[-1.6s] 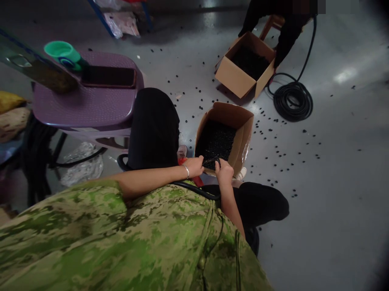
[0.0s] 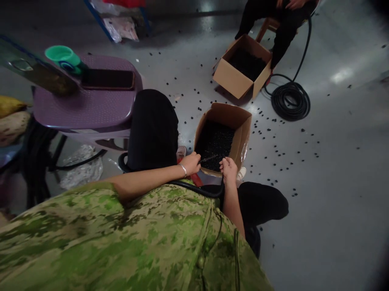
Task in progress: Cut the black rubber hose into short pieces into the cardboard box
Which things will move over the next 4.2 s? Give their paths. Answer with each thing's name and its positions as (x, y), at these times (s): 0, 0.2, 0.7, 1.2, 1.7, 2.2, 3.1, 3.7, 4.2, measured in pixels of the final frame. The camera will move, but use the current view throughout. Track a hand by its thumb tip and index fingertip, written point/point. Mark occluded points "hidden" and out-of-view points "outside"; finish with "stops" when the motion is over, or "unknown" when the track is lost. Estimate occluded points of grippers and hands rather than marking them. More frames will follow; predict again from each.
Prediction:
right hand: (223, 159)/(222, 158) (220, 158)/(220, 157) (219, 158)/(218, 158) (220, 158)/(220, 157) (220, 158)/(219, 157) (215, 160)/(214, 158) (212, 160)/(211, 164) stops

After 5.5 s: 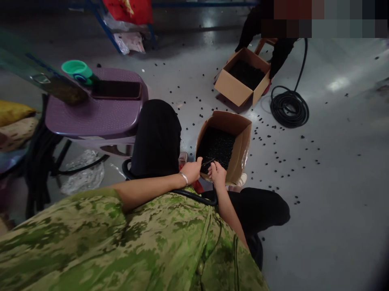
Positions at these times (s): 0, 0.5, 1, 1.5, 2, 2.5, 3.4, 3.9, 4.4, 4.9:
left hand: (198, 169)/(201, 161) (198, 169)/(203, 164) (199, 169)/(199, 167) (199, 169)/(197, 168) (200, 170)/(197, 169) (200, 168)/(198, 168) (203, 166)/(201, 165) (199, 166)/(196, 166) stops

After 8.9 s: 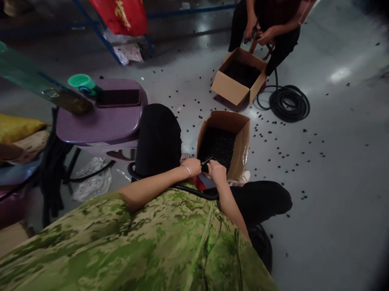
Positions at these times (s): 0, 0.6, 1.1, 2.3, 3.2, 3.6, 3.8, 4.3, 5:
left hand: (202, 167)/(197, 167) (202, 167)/(198, 167) (203, 167)/(200, 168) (203, 171)/(202, 171) (203, 173)/(202, 174) (204, 173)/(202, 174) (205, 172)/(203, 173) (204, 166)/(204, 168) (204, 169)/(206, 166)
right hand: (208, 164)/(210, 164) (210, 165)/(209, 165) (214, 165)/(213, 163) (214, 164)/(212, 162) (213, 166)/(211, 163) (214, 167)/(211, 165) (214, 166)/(212, 164) (219, 163)/(218, 160) (221, 160)/(221, 160)

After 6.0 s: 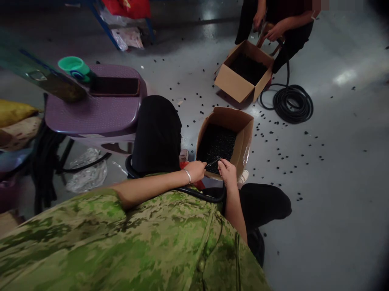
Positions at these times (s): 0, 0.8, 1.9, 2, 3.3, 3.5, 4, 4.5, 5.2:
left hand: (205, 170)/(205, 167) (202, 172)/(202, 171) (203, 172)/(206, 168) (201, 176)/(207, 170) (198, 171)/(203, 168) (201, 169)/(202, 166) (202, 166)/(202, 164) (202, 167)/(202, 165) (199, 168)/(199, 162)
right hand: (219, 161)/(216, 160) (214, 164)/(211, 168) (214, 160)/(211, 160) (214, 160)/(211, 160) (209, 162)/(209, 169) (209, 162)/(208, 168) (207, 164)/(204, 164) (212, 162)/(209, 165) (216, 163)/(215, 159)

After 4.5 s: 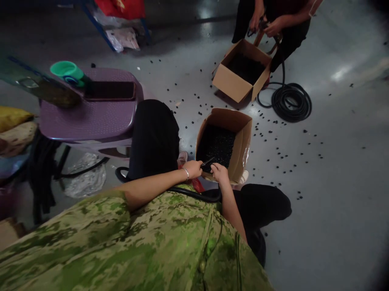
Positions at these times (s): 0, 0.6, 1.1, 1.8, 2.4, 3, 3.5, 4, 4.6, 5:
left hand: (201, 169)/(201, 167) (198, 170)/(198, 164) (196, 172)/(198, 168) (197, 176)/(200, 173) (197, 178)/(199, 177) (196, 179)/(199, 177) (198, 175)/(198, 171) (197, 173)/(200, 164) (197, 172)/(202, 162) (197, 173)/(202, 160)
right hand: (211, 164)/(209, 167) (215, 165)/(215, 160) unknown

